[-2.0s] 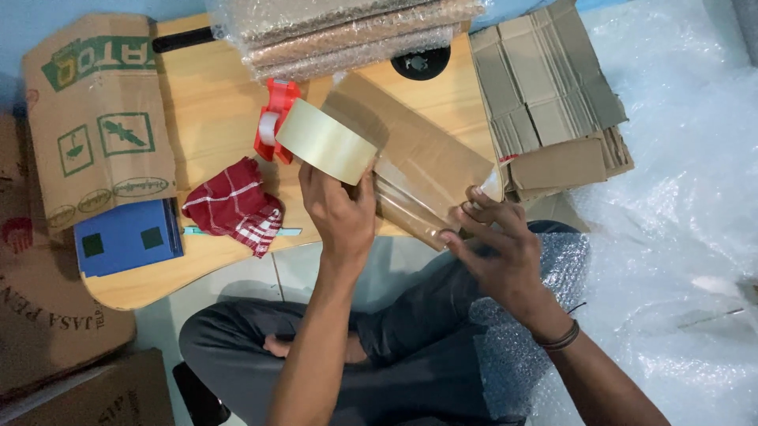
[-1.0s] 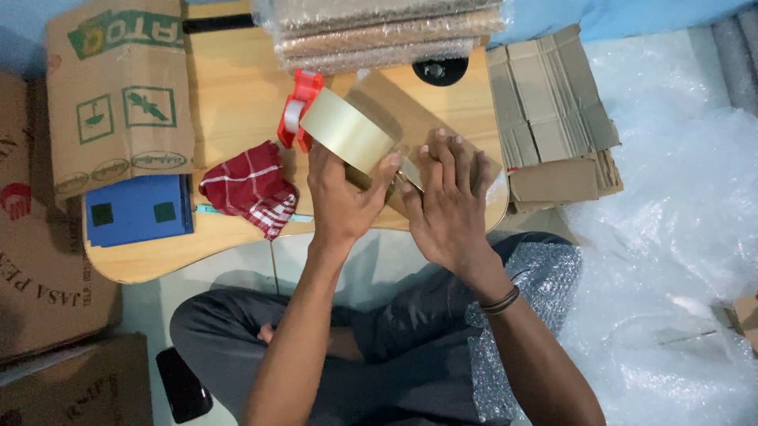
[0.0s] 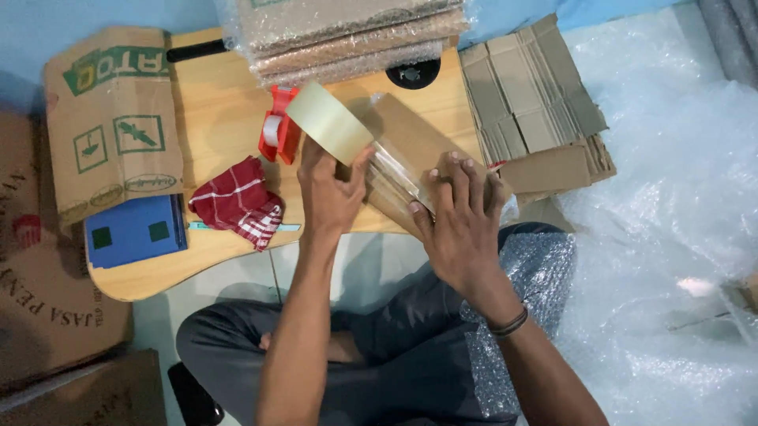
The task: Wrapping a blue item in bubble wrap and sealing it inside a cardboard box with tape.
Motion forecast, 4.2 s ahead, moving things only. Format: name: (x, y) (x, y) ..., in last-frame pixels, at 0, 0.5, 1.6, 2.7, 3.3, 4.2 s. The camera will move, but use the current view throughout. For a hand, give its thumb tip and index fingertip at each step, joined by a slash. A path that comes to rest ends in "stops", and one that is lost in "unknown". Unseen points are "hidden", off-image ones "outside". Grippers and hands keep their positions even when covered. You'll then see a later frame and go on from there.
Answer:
roll of clear packing tape: (330, 123) (340, 124) (344, 118) (345, 111) stops
brown cardboard package: (431, 173) (436, 177) (438, 182) (443, 181) (445, 184) (447, 187)
left hand: (374, 152)/(358, 138) (380, 147)/(349, 122) (385, 152)/(354, 127) (382, 144)/(354, 130) (379, 144)/(351, 124) (368, 128)/(363, 133)
right hand: (409, 205)/(435, 178) (413, 211)/(441, 183) (393, 152)/(407, 117) (380, 149)/(419, 126) (385, 141)/(418, 128) (388, 143)/(422, 132)

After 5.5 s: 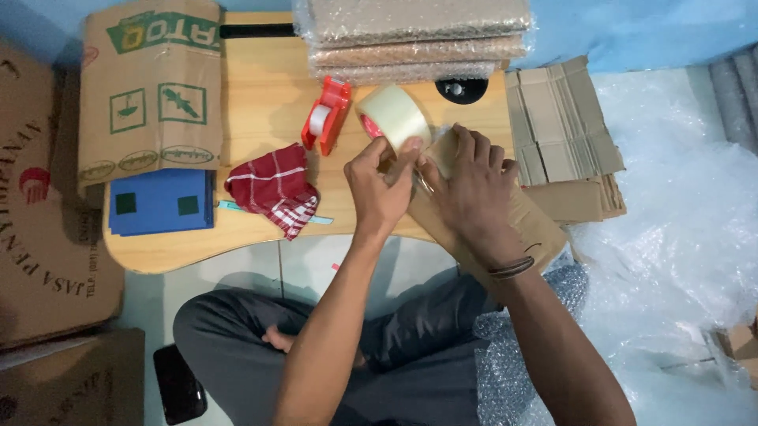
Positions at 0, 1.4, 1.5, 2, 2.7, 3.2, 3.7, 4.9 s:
teal utility knife: (275, 213) (311, 217) (307, 218) (280, 234) (389, 183) (394, 175) (385, 184) (366, 199)
left hand: (411, 145)/(408, 159) (262, 219)/(267, 207) (261, 231)/(261, 208) (256, 247)/(261, 231) (367, 202)/(377, 181) (369, 200)/(383, 180) (358, 211)/(372, 192) (342, 228)/(353, 207)
right hand: (421, 158)/(458, 131) (421, 160)/(415, 128) (419, 159)/(413, 127) (420, 158)/(414, 126) (420, 160)/(411, 124) (419, 159)/(412, 122) stops

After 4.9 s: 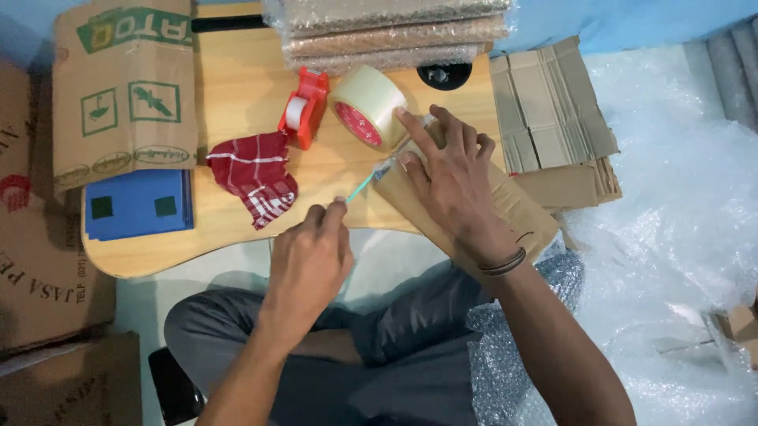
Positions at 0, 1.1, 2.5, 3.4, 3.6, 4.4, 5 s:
brown cardboard package: (467, 202) (469, 196) (467, 195) (471, 195) (456, 182) (468, 178) (464, 182)
teal utility knife: (354, 193) (312, 191) stops
left hand: (332, 224)/(342, 202) (401, 185)/(404, 159) (402, 185)/(399, 168) (411, 171)/(401, 159) (406, 169)/(396, 160) (464, 230)/(456, 197) (468, 232)/(467, 210)
right hand: (407, 153)/(398, 109) (415, 151)/(426, 115) (417, 154)/(411, 134) (469, 126)/(467, 111) (525, 136)/(524, 127) (479, 215)/(497, 181) (476, 211)/(486, 195)

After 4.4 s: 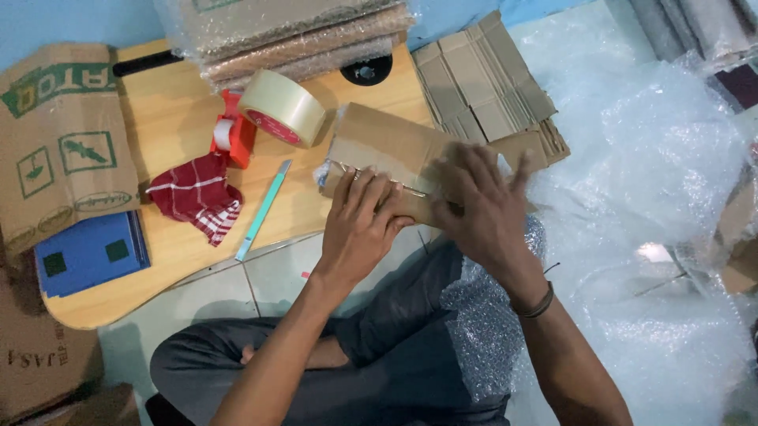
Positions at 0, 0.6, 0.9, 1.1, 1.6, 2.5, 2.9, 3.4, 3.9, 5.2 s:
left hand: (416, 216)/(401, 187) (422, 217)/(416, 196) (420, 216)/(407, 191) (428, 219)/(403, 185) (397, 207)/(385, 175) (399, 195)/(372, 173) (448, 225)/(444, 203) (374, 177)/(342, 164) (395, 186)/(363, 166) (407, 227)/(396, 177)
right hand: (429, 199)/(439, 163) (423, 196)/(431, 178) (436, 193)/(431, 178) (445, 192)/(429, 175) (460, 192)/(428, 168) (464, 182)/(425, 163) (463, 186)/(425, 166) (454, 188)/(423, 160) (453, 189)/(422, 160) (484, 182)/(484, 162)

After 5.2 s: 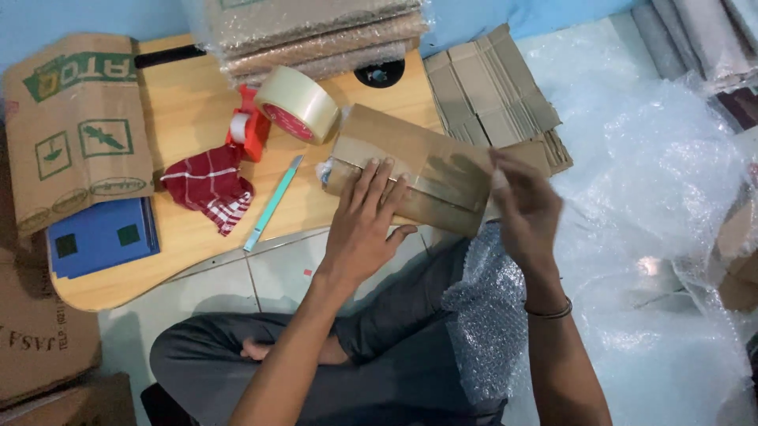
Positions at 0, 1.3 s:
brown cardboard package: (411, 169) (423, 191)
left hand: (415, 225)/(406, 175) (366, 237)/(371, 201)
right hand: (492, 181)/(493, 161) (489, 201)/(493, 196)

